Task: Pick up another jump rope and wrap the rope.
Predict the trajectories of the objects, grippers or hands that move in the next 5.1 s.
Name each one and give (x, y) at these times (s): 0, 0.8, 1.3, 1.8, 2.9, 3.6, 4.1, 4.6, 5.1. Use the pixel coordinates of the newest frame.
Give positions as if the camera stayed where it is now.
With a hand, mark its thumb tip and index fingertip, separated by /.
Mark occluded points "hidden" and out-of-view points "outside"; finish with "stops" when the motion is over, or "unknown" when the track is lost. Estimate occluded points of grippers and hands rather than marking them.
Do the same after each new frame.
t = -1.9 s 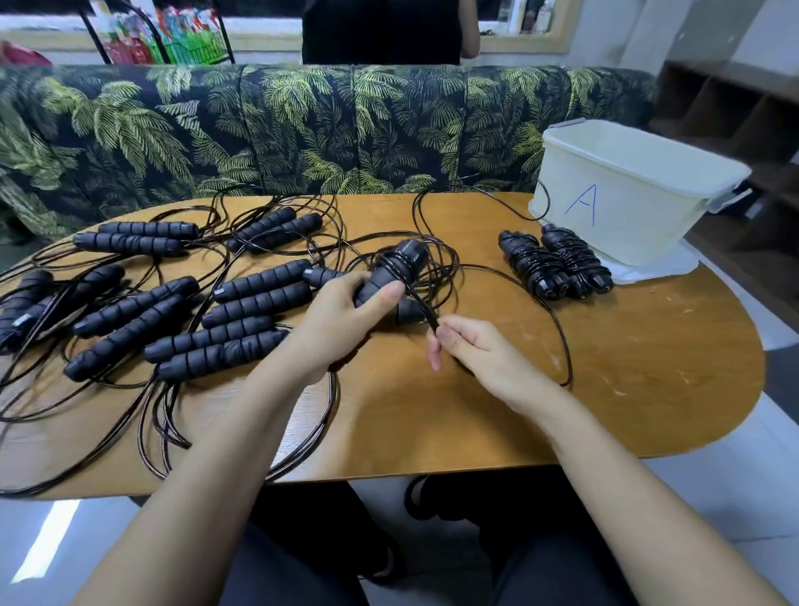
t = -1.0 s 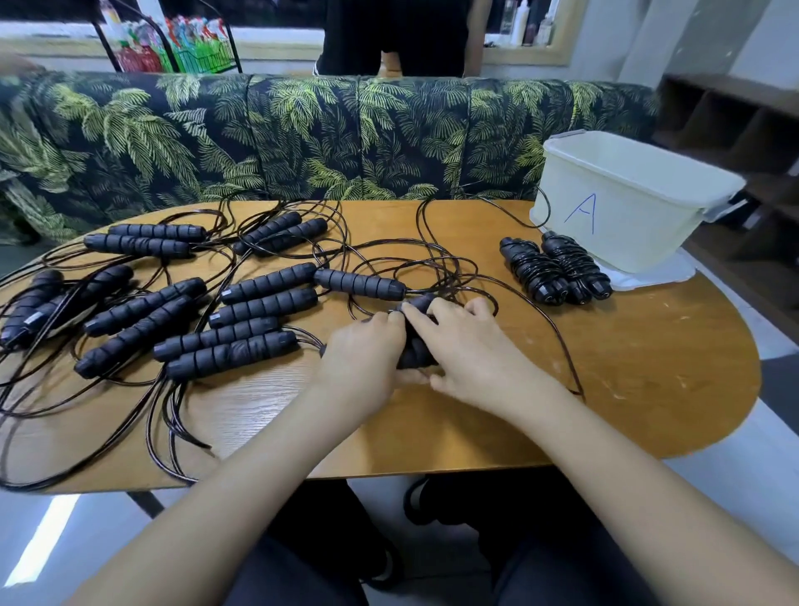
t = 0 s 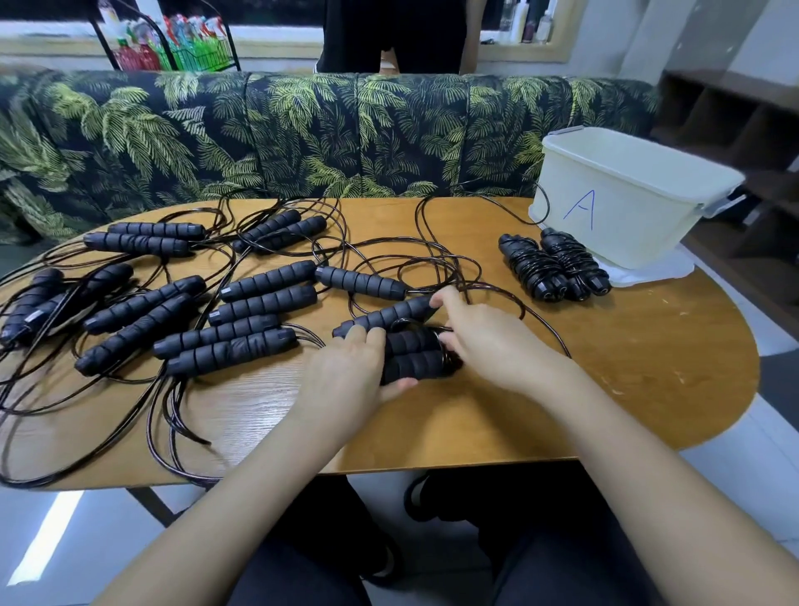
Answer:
black jump rope with foam handles: (402, 355) (395, 258) (422, 353) (400, 330) (375, 228) (417, 238) (410, 257) (437, 359) (398, 309)
left hand: (416, 384)/(372, 354) (379, 267)/(381, 294) (413, 370)/(396, 332) (405, 343)/(378, 302) (388, 240)/(373, 279) (428, 260)/(388, 279) (421, 296)/(383, 276) (436, 416)/(395, 329) (426, 348)/(363, 301)
right hand: (433, 330)/(430, 294) (438, 310)/(428, 330) (428, 319)/(432, 337) (431, 295)/(442, 298) (448, 317)/(446, 320) (405, 342)/(420, 278) (402, 336)/(385, 321) (431, 350)/(444, 359) (414, 275)/(415, 292)

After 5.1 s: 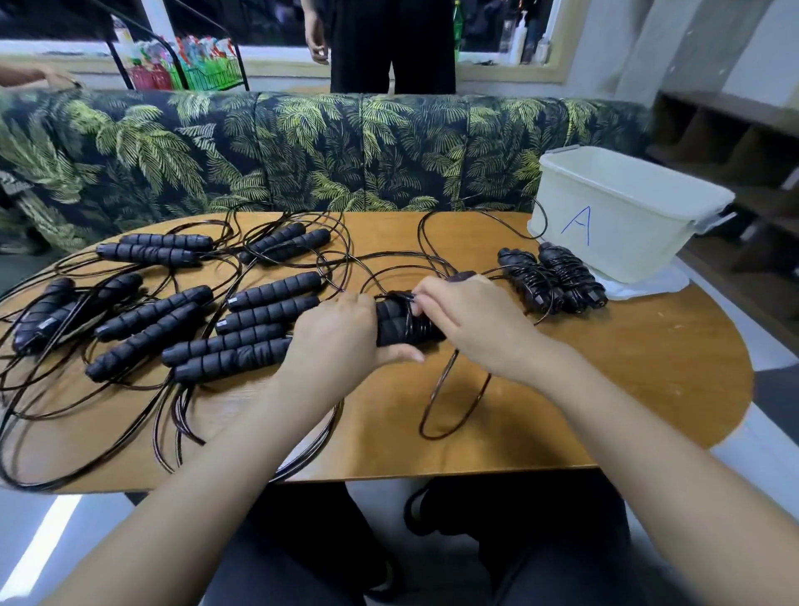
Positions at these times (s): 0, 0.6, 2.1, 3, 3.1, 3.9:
black jump rope with foam handles: (399, 321) (420, 296) (491, 250) (466, 284) (451, 312) (423, 386)
left hand: (426, 359)/(366, 313) (426, 302)/(387, 317) (424, 373)/(430, 355) (456, 338)/(455, 359) (435, 344)/(441, 357) (397, 320)/(396, 319)
right hand: (415, 289)/(416, 304) (431, 327)/(438, 331) (497, 292)/(509, 232) (474, 333)/(483, 261) (470, 364)/(465, 290) (449, 405)/(416, 355)

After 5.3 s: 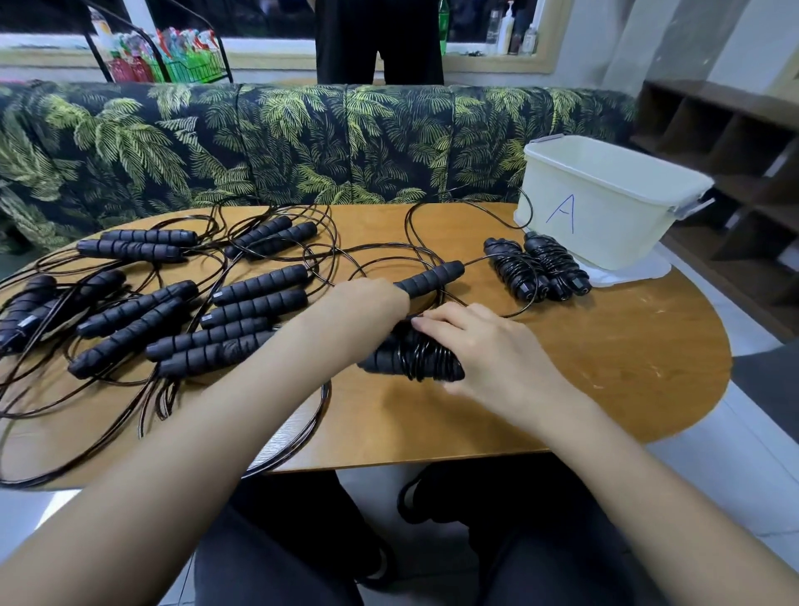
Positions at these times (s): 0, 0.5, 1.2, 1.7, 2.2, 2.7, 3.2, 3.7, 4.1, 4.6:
black jump rope with foam handles: (416, 355) (435, 315) (442, 343) (436, 343) (441, 350) (443, 337) (433, 343) (422, 367) (436, 354) (439, 358)
left hand: (380, 327)/(390, 321) (388, 292)/(384, 293) (432, 337)/(418, 337) (390, 309)/(398, 318) (402, 317)/(408, 303) (417, 319)/(416, 309) (384, 309)/(387, 306) (381, 351)/(397, 343) (393, 328)/(407, 315) (419, 308)/(432, 326)
right hand: (441, 380)/(417, 318) (439, 354)/(460, 291) (439, 386)/(454, 297) (436, 396)/(460, 302) (432, 394)/(460, 301) (442, 390)/(459, 293) (437, 400)/(451, 301) (439, 413)/(436, 322) (430, 403)/(449, 309) (439, 411)/(452, 317)

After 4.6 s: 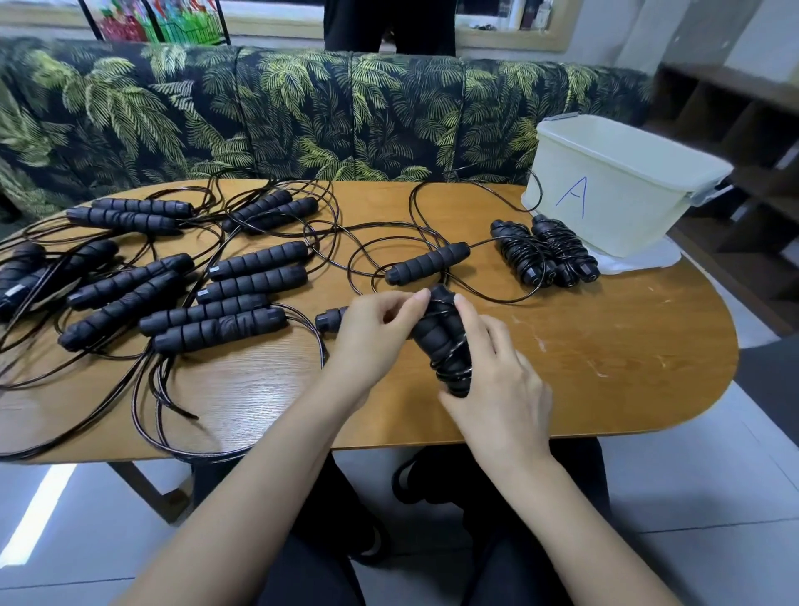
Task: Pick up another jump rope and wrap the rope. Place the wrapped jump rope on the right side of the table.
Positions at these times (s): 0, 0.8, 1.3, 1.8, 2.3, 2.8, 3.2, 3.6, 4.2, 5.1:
black jump rope with foam handles: (447, 340) (459, 321) (518, 249) (488, 226) (471, 223) (451, 211) stops
black jump rope with foam handles: (417, 269) (417, 269) (430, 261) (352, 261) (352, 261) (352, 261) (352, 261) (364, 289) (364, 292) (362, 327)
bundled black jump rope: (523, 252) (523, 252) (523, 252) (523, 252) (505, 251) (486, 223) (488, 213) stops
bundled black jump rope: (566, 250) (566, 250) (566, 250) (566, 250) (549, 232) (526, 206) (527, 203) (524, 218) stops
left hand: (425, 288)/(438, 307) (442, 248)/(455, 267) (413, 277)/(446, 233) (512, 226)/(491, 213) (480, 221)/(459, 200) (478, 227)/(456, 197) (472, 233)/(455, 196) (380, 249)/(356, 240) (365, 281)/(347, 282) (380, 350)/(352, 297)
right hand: (442, 395)/(459, 299) (438, 348)/(476, 292) (506, 283)/(550, 220) (468, 269)/(507, 212) (504, 277)/(523, 244) (479, 248)/(499, 202) (488, 226)/(502, 201) (409, 284)/(408, 262) (394, 302)/(383, 272) (379, 346)/(380, 290)

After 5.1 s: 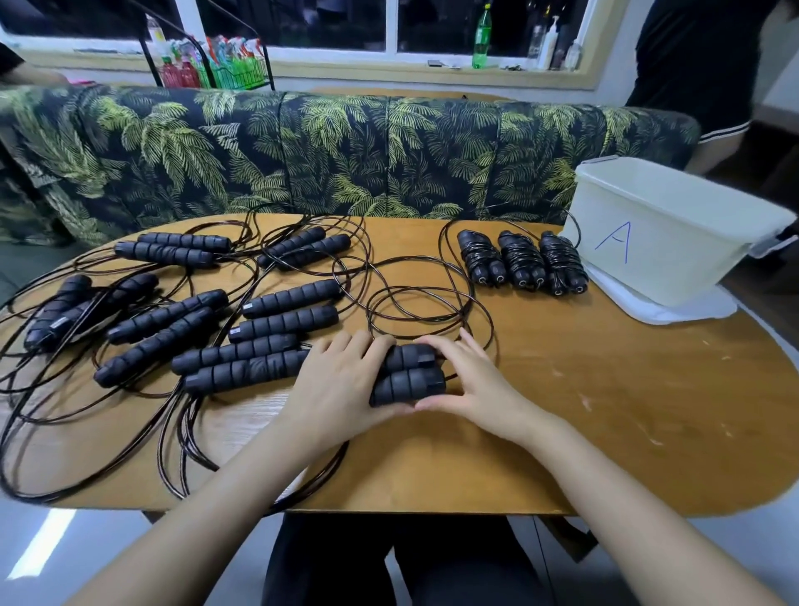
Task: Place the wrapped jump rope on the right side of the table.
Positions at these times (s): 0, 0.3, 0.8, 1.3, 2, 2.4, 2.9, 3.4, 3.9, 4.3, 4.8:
black jump rope with foam handles: (393, 374) (395, 379) (383, 378) (341, 287) (416, 296) (433, 334) (384, 350) (430, 352) (386, 372) (404, 316) (429, 397)
left hand: (413, 403)/(385, 343) (419, 409)/(396, 345) (406, 415)/(394, 346) (375, 308)/(333, 255) (446, 300)/(425, 308) (458, 352)/(440, 338) (418, 378)/(386, 338) (454, 382)/(440, 349) (406, 399)/(390, 350) (417, 344)/(393, 321) (424, 401)/(446, 361)
right hand: (412, 399)/(414, 338) (416, 405)/(419, 344) (422, 402)/(419, 343) (449, 333)/(443, 352) (435, 360)/(417, 382) (429, 364)/(438, 389) (459, 320)/(461, 346) (445, 376)/(448, 394) (432, 331)/(447, 348) (440, 363)/(430, 390) (450, 364)/(450, 372)

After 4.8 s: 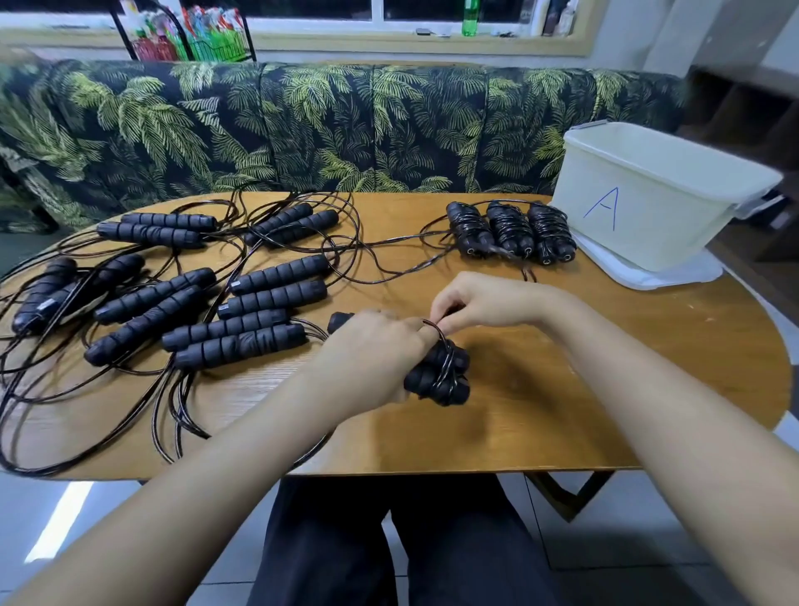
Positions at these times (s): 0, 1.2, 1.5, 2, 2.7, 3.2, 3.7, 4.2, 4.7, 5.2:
black jump rope with foam handles: (418, 366) (406, 347) (415, 348) (411, 284) (397, 349) (402, 310) (421, 302) (403, 345) (408, 281) (456, 372)
left hand: (411, 367)/(432, 328) (422, 376)/(399, 312) (430, 372)/(395, 317) (421, 307)/(378, 287) (410, 382)/(392, 315) (427, 337)/(373, 299) (417, 336)/(394, 310) (408, 377)/(398, 303) (423, 306)/(369, 279) (446, 414)/(424, 336)
right hand: (437, 332)/(437, 340) (418, 379)/(423, 315) (454, 306)/(443, 284) (442, 318)/(430, 335) (415, 305)/(433, 320) (435, 287)/(451, 307) (433, 355)/(427, 371) (412, 302)/(426, 317) (426, 298)/(419, 315) (451, 351)/(459, 364)

